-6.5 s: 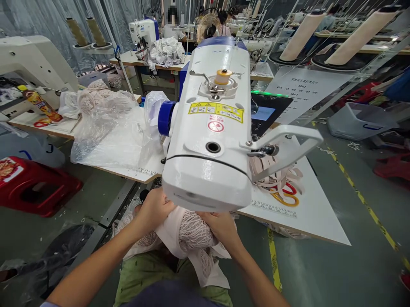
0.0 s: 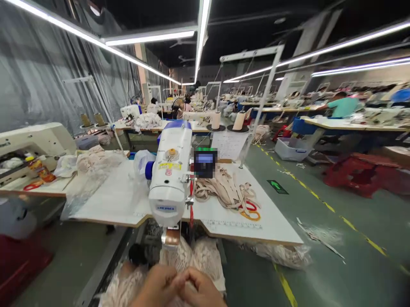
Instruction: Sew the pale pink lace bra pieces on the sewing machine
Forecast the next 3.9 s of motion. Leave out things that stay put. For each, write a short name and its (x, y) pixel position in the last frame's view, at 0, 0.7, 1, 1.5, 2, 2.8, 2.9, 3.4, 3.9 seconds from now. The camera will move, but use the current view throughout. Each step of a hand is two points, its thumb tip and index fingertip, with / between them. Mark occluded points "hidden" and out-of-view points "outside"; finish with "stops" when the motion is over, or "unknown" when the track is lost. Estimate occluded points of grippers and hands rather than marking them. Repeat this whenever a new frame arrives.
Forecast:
pale pink lace bra: (179, 294) (166, 236) (167, 234) (171, 241) (176, 252) (179, 271) (178, 269) (204, 249) (204, 249)
pale pink lace bra: (123, 288) (123, 288) (123, 288) (123, 288) (123, 288) (128, 304) (128, 303) outside (186, 306)
left hand: (185, 279)/(166, 292) (162, 230)/(166, 226) (162, 228)/(167, 220) (157, 250)/(153, 236) (169, 290)/(164, 260) (111, 297)/(112, 301) (110, 301)/outside outside (178, 288)/(174, 302)
right hand: (175, 285)/(179, 291) (178, 234)/(184, 247) (178, 234)/(183, 244) (184, 237)/(195, 250) (188, 243)/(192, 255) (189, 266)/(192, 251) (188, 267)/(190, 252) outside unknown

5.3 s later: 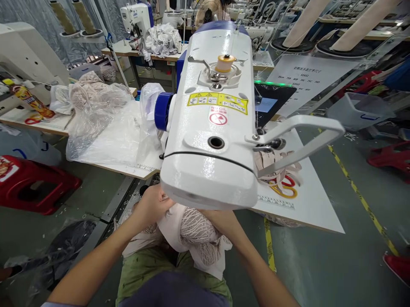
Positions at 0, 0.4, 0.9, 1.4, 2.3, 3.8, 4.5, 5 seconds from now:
pale pink lace bra: (192, 235) (186, 232) (188, 237) (200, 255) (183, 227) (193, 229) (184, 272) (179, 270)
left hand: (174, 197)/(169, 204) (171, 195)/(171, 197) (168, 194)/(165, 201) (205, 282)/(216, 258) (178, 195)/(166, 199) (169, 188)/(168, 192) (183, 234)/(179, 245) (187, 232)/(191, 239)
right hand: (194, 201)/(193, 209) (197, 215)/(189, 196) (206, 236)/(201, 240) (219, 280)/(216, 296) (195, 205)/(189, 204) (221, 210)/(217, 202) (186, 260)/(187, 252) unknown

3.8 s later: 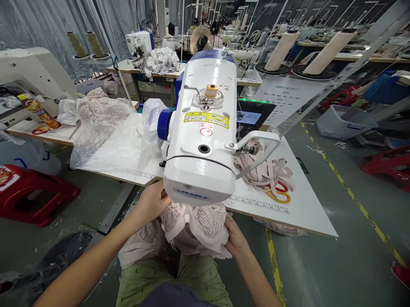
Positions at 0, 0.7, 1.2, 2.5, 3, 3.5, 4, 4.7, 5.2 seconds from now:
pale pink lace bra: (192, 229) (186, 262) (182, 261) (186, 232) (188, 230) (189, 228) (189, 227) (200, 239) (216, 231)
pale pink lace bra: (141, 242) (141, 242) (141, 242) (141, 242) (141, 242) (141, 242) (141, 242) (141, 242) (131, 242)
left hand: (170, 192)/(169, 196) (183, 236)/(179, 247) (187, 233)/(191, 241) (174, 199)/(173, 202) (170, 196)/(174, 193) (165, 224)/(161, 206) (170, 238)/(171, 217) (181, 246)/(181, 228) (131, 245)/(129, 256)
right hand: (219, 214)/(215, 208) (186, 260)/(187, 255) unknown

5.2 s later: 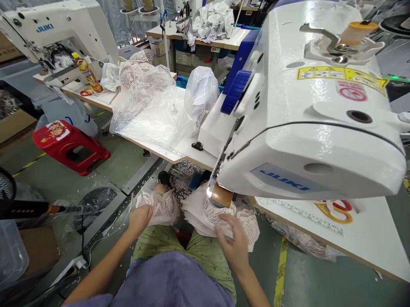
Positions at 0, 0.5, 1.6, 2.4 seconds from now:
pale pink lace bra: (158, 206) (198, 255) (247, 216) (239, 217)
left hand: (153, 208)/(150, 216) (187, 226)/(184, 228) (213, 182)/(209, 184) (207, 179)/(201, 182)
right hand: (215, 224)/(216, 214) (204, 273)/(209, 275) (234, 192)/(235, 206) (229, 234)/(210, 210)

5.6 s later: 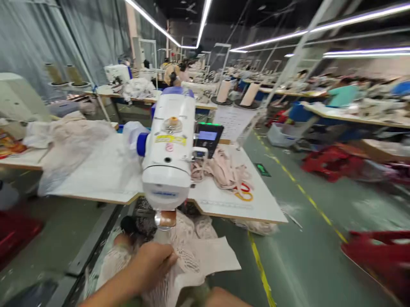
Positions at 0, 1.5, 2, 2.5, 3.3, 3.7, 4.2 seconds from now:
pale pink lace bra: (189, 263) (170, 228) (164, 238) (171, 234) (177, 261) (173, 275) (169, 270)
left hand: (175, 260)/(168, 271) (155, 197)/(144, 203) unknown
right hand: (190, 300)/(184, 302) (173, 210)/(175, 215) (184, 221)/(170, 214) (193, 223)/(188, 223) (174, 269)/(175, 257) (175, 261)/(170, 277) (170, 259)/(169, 266)

